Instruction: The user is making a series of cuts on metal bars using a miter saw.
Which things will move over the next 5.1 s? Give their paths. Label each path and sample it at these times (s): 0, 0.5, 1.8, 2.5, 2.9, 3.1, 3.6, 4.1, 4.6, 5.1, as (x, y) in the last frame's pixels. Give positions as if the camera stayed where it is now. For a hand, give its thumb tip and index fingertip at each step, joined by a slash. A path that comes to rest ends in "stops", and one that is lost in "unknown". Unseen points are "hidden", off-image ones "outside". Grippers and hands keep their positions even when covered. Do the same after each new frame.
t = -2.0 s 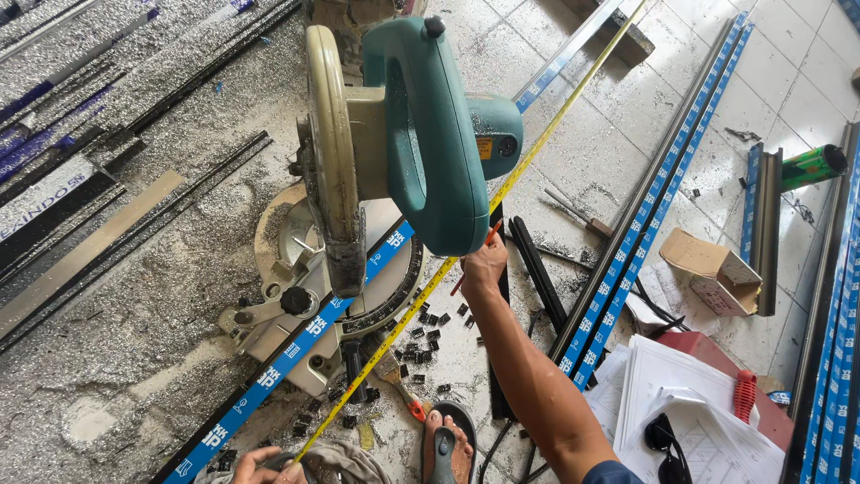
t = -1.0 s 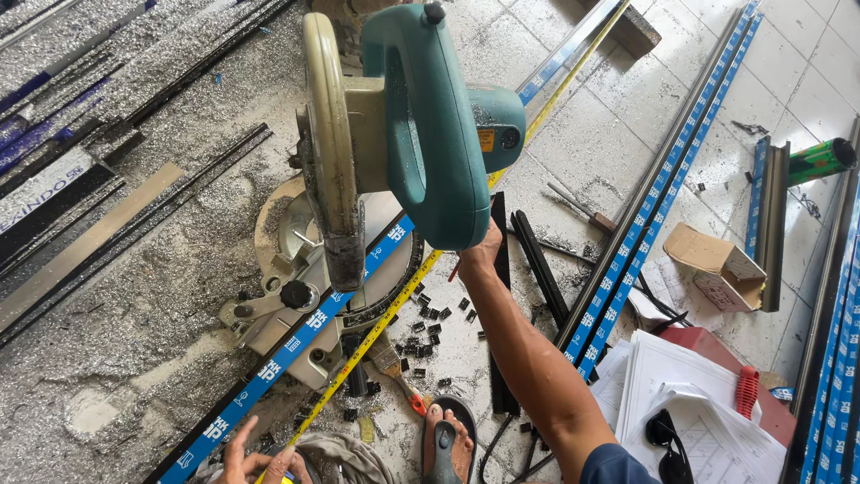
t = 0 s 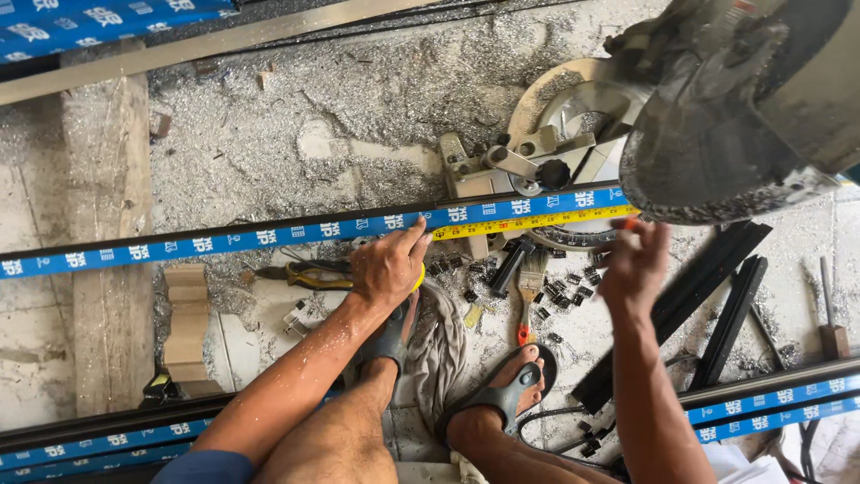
yellow tape measure: (415, 277) (416, 276) (416, 275) (415, 275) (415, 276) (415, 276) (414, 276) (411, 277) (411, 329) (457, 345)
red pencil: (629, 226) (529, 228) (518, 227) (514, 224) (516, 226) (515, 225) (514, 225) (565, 270) (745, 334) (626, 342)
left hand: (428, 245)/(425, 226) (428, 241)/(426, 225) (427, 239)/(424, 224) (426, 240)/(423, 223) (426, 240)/(424, 224) (425, 239)/(423, 225) (427, 240)/(423, 227) (423, 245)/(421, 231) (457, 309)/(449, 316) (496, 337)/(472, 344)
right hand: (625, 237)/(630, 224) (468, 224)/(459, 218) (468, 230)/(463, 232) (464, 231)/(462, 230) (466, 234)/(462, 234) (465, 233)/(462, 235) (465, 235)/(461, 236) (524, 219)/(518, 212) (698, 265)/(706, 265) (594, 311)/(594, 317)

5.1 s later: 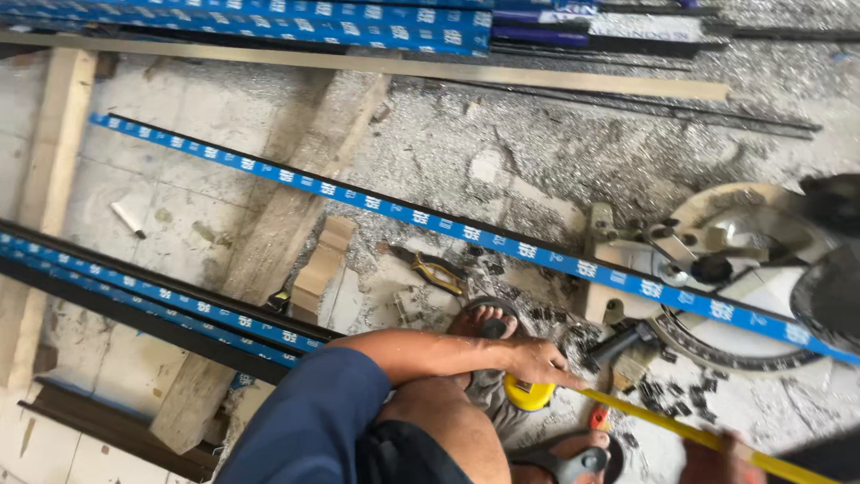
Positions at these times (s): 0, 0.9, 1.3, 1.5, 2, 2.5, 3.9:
yellow tape measure: (529, 390) (515, 384) stops
red pencil: (724, 473) (536, 399) (551, 392) stops
black metal bar with blue film: (497, 242) (497, 242) (545, 253) (556, 261) (607, 259) (632, 256) (605, 257)
miter saw with teal handle: (830, 276) (830, 276) (830, 276) (830, 276) (830, 276) (830, 276) outside
left hand: (586, 394)/(554, 391) (551, 376)/(556, 360) (503, 264)/(503, 225) (537, 279)/(525, 242) (632, 282)/(598, 225) (648, 284)/(615, 226) (631, 280)/(609, 247)
right hand: (690, 427)/(687, 434) (548, 427)/(569, 389) (557, 424)/(577, 392) (557, 420)/(576, 392) (563, 423)/(581, 398) outside (818, 412)/outside

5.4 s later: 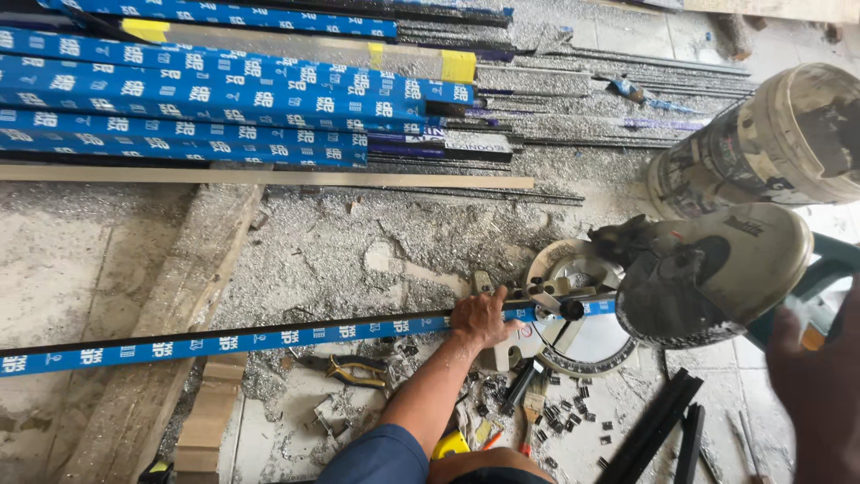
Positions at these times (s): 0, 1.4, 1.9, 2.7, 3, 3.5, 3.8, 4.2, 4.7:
black metal bar with blue film: (504, 313) (515, 314) (518, 318) (512, 317) (512, 317) (512, 316) (519, 319) (524, 314) (526, 314)
miter saw with teal handle: hidden (757, 286) (757, 286) (694, 316) (670, 315) (671, 317) (668, 318) (674, 314) (680, 316)
left hand: (524, 329)/(500, 316) (525, 337)/(508, 312) (529, 335)/(510, 311) (523, 332)/(505, 298) (523, 336)/(506, 314) (522, 335)/(508, 315) (524, 336)/(507, 314) (532, 331)/(504, 303) (532, 328)/(497, 302)

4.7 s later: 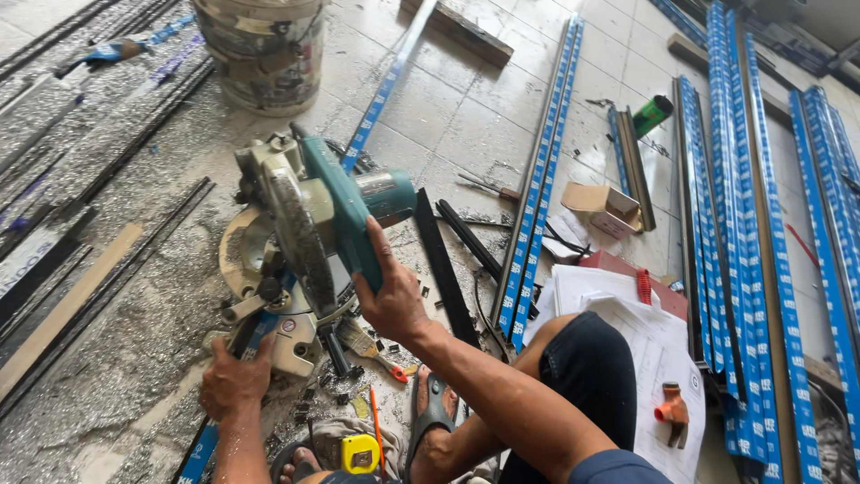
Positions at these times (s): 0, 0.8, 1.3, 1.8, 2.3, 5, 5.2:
black metal bar with blue film: (258, 333) (249, 340) (238, 349) (233, 349) outside (227, 432) (227, 432)
miter saw with teal handle: (316, 215) (312, 230) (316, 224) (321, 226) (300, 165) (275, 193) (275, 193)
metal bar offcut with blue film: hidden hidden hidden hidden (343, 55) (545, 210) (541, 217)
right hand: (358, 282)/(375, 227) (356, 302)/(372, 252) (361, 304)/(383, 258) (366, 312)/(389, 273) (332, 175)/(326, 75) (521, 295)/(538, 282) (512, 293)/(539, 275)

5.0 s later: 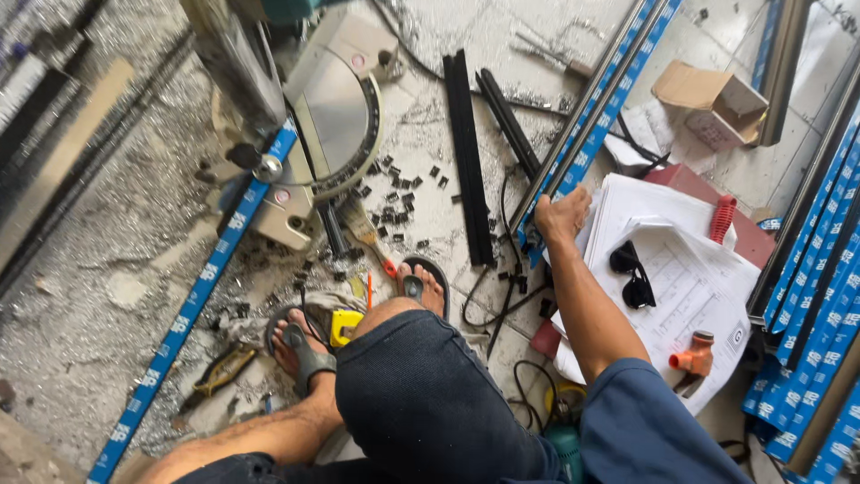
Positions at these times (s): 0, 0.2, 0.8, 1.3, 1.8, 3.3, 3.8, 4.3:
black metal bar with blue film: (199, 296) (199, 296) (104, 439) (193, 381) (163, 434) (28, 409) stops
right hand: (552, 207)/(579, 194) (541, 203)/(581, 187) (241, 199)/(236, 163) (291, 213)/(285, 218) (315, 255)/(320, 249) unknown

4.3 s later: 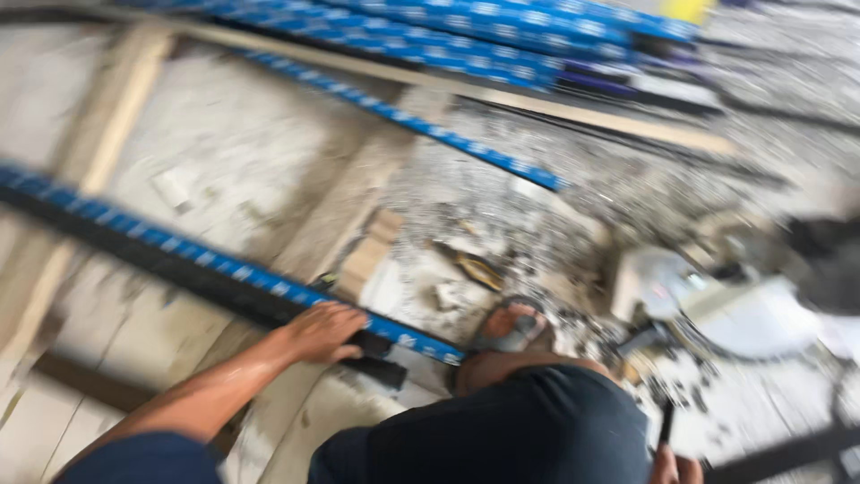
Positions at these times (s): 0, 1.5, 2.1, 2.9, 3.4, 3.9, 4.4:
long black metal bar with blue film: (175, 269) (385, 243) (454, 246) (483, 253) (484, 255) (492, 232) (503, 229)
short black metal piece: (666, 423) (651, 388) (670, 339) (665, 301) hidden hidden hidden
left hand: (359, 362)/(365, 331) (519, 298)/(501, 281) (591, 316)/(602, 295) (617, 311)/(594, 301) (607, 311)/(591, 300) (600, 287)/(595, 263) (608, 293)/(596, 271)
right hand: (667, 455)/(665, 472) (658, 417)/(651, 417) (682, 359)/(688, 346) (640, 319)/(654, 314) (654, 278)/(649, 270) (643, 300)/(655, 291) (692, 313)/(714, 313)

